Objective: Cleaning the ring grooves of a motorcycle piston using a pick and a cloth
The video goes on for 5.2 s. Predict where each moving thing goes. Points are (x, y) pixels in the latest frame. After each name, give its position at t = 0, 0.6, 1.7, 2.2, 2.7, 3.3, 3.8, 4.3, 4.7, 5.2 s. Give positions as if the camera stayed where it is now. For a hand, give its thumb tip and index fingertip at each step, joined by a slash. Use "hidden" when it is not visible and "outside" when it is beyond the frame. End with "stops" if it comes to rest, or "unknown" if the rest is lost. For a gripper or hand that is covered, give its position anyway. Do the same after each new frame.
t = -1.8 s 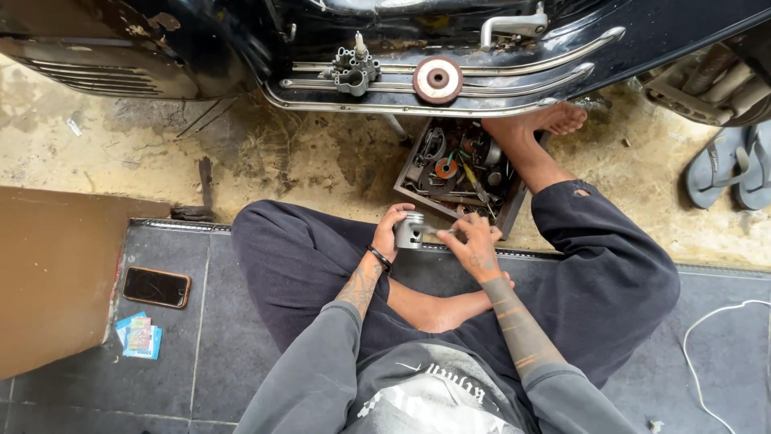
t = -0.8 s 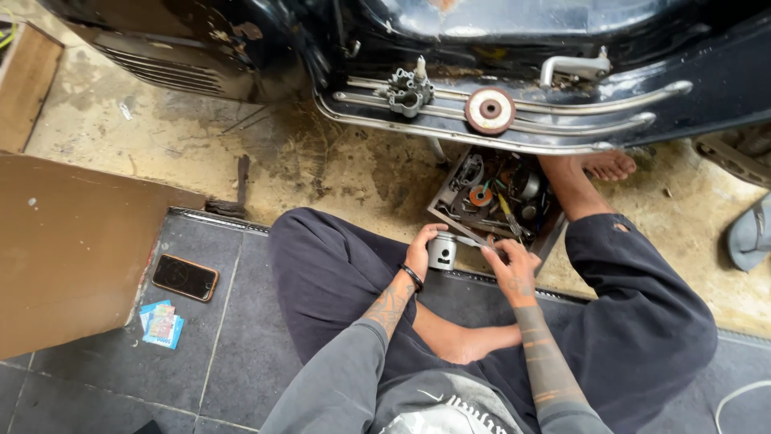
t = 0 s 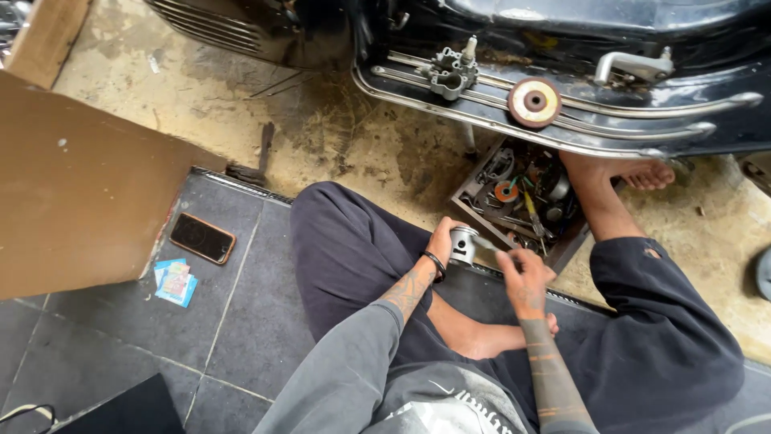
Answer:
left hand: (458, 224)/(477, 228) (481, 218)/(482, 227) (472, 211)/(475, 219) (470, 215)/(472, 224) (468, 213)/(469, 223) (465, 214)/(465, 225) (462, 212)/(460, 223) (466, 211)/(464, 223) (461, 215)/(457, 227) (470, 212)/(468, 225)

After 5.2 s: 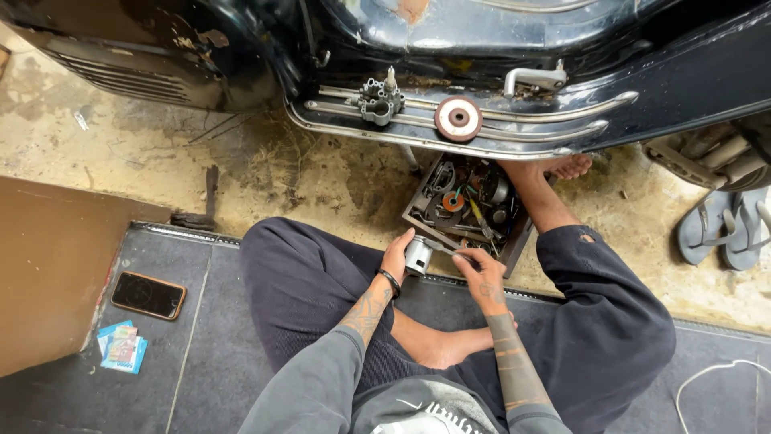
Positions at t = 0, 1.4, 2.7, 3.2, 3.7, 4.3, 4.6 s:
flat metal scraping pick: (448, 250) (442, 249) (451, 252) (441, 258) stops

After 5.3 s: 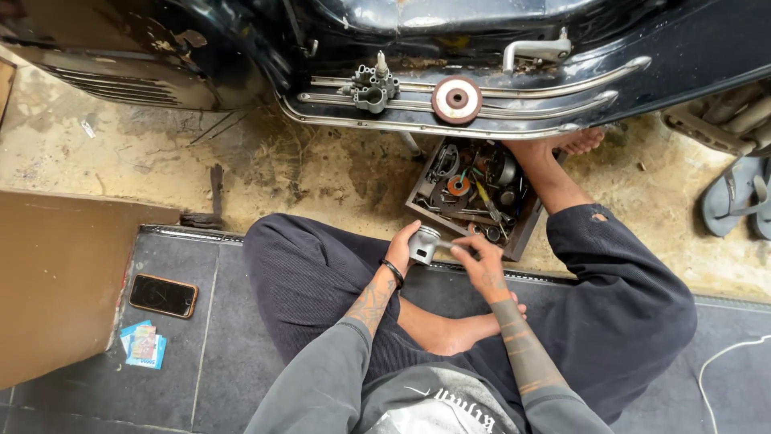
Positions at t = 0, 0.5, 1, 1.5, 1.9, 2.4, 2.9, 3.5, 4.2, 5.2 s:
right hand: (453, 249)/(453, 244) (450, 253)/(452, 246) (456, 246)/(457, 242) (455, 246)/(456, 241) (456, 247)/(456, 241) (462, 246)/(463, 242) (459, 245)/(460, 242) (463, 247)/(462, 244) (467, 246)/(467, 241) (468, 244)/(468, 239)

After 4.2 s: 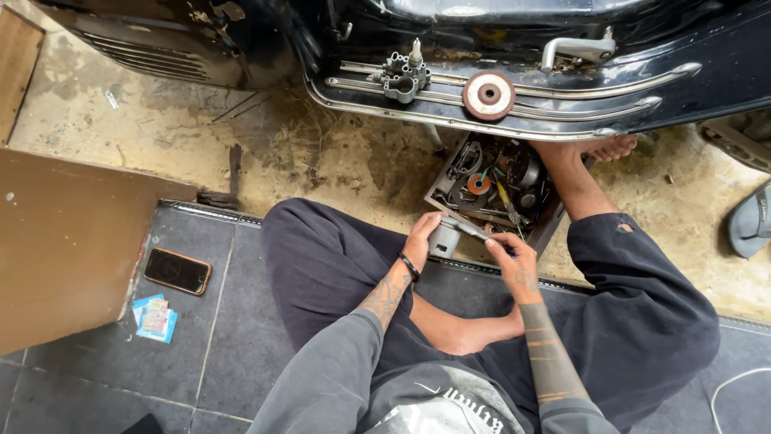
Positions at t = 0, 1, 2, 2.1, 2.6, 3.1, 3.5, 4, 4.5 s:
silver piston: (445, 236) (443, 235) (445, 237) (440, 232) (441, 232) (433, 225) stops
flat metal scraping pick: (476, 234) (477, 232) (473, 238) (479, 233) (475, 238) (463, 243) (466, 236) (452, 240) (460, 234)
left hand: (443, 216)/(450, 211) (440, 213)/(453, 212) (441, 212)/(453, 216) (436, 208)/(447, 214) (432, 203)/(445, 214) (421, 203)/(434, 203) (424, 201)/(431, 211) stops
right hand: (486, 242)/(486, 238) (487, 241)/(486, 236) (478, 243)/(478, 237) (485, 242)/(485, 236) (484, 243)/(483, 238) (474, 250)/(474, 245) (471, 248)/(472, 245) (464, 253)/(458, 247) (470, 248)/(461, 244)

